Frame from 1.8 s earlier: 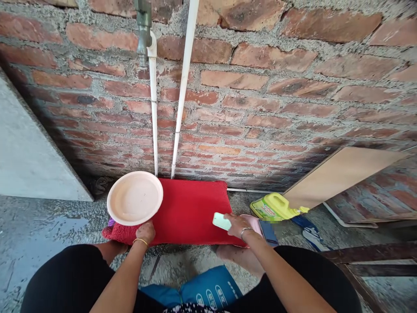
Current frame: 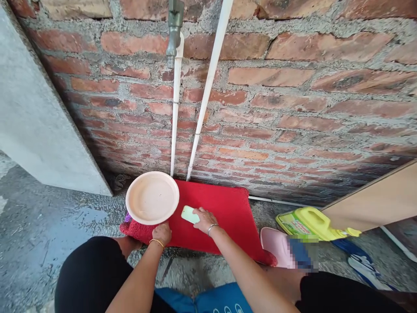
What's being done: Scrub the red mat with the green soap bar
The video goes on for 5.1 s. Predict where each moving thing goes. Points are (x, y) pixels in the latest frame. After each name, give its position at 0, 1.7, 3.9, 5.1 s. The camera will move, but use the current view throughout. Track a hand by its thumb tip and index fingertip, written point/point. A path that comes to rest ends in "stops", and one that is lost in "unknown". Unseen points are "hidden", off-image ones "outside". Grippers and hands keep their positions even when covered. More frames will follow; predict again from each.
light green soap bar: (191, 215) (202, 209) (236, 194) (245, 207)
left hand: (169, 232)/(167, 227) (205, 215)/(196, 202) (244, 202)/(232, 192) (251, 214)/(242, 206)
right hand: (196, 227)/(192, 215) (258, 248)/(244, 240) unknown

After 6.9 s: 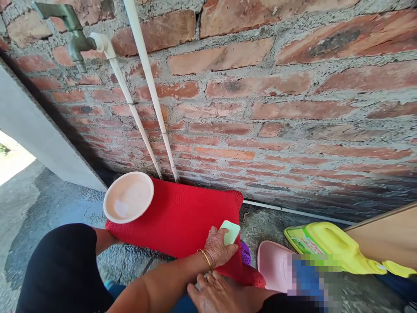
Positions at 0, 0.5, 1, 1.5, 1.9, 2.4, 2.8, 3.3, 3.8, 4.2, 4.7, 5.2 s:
light green soap bar: (229, 233) (164, 220) (226, 242) (168, 229) (168, 232) (168, 235) (217, 256) (162, 240) (199, 251) (141, 228) (180, 235) (183, 231)
left hand: (232, 246)/(225, 230) (170, 226)/(163, 218) (219, 248)/(215, 241) (173, 237)/(166, 226) unknown
right hand: (194, 295)/(192, 291) outside/(191, 299) (193, 302)/(192, 296) outside/(189, 305) outside/(193, 303) outside/(189, 305) outside/(190, 303) outside/(187, 306) outside/(188, 302) outside/(186, 302) outside/(189, 301) outside/(188, 305)

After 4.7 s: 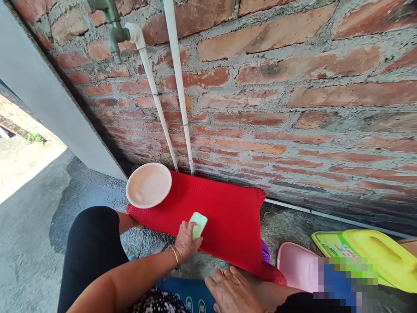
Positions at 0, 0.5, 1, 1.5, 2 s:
light green soap bar: (197, 225) (200, 222) (217, 239) (221, 230) (243, 266)
left hand: (198, 239)/(195, 225) (205, 236)/(200, 223) (213, 255)/(215, 239) (219, 243)/(219, 229) (234, 277)/(235, 258)
right hand: (214, 298)/(208, 285) (210, 297)/(208, 289) (208, 309)/(208, 296) (212, 312)/(210, 297) (213, 312)/(212, 298)

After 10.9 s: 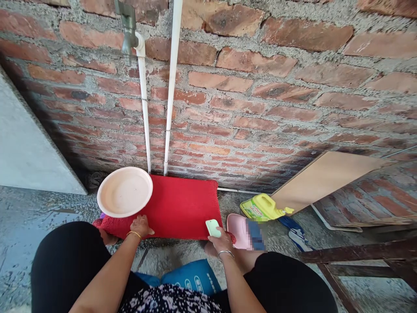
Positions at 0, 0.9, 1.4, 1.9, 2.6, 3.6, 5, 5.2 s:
light green soap bar: (213, 229) (214, 218) (222, 220) (209, 215) (204, 211) (216, 209) hidden (198, 201)
right hand: (212, 235)/(218, 228) (209, 222)/(215, 220) (214, 221)/(219, 221) (206, 220)/(210, 217) (202, 216)/(205, 214) (206, 210)/(210, 211) unknown

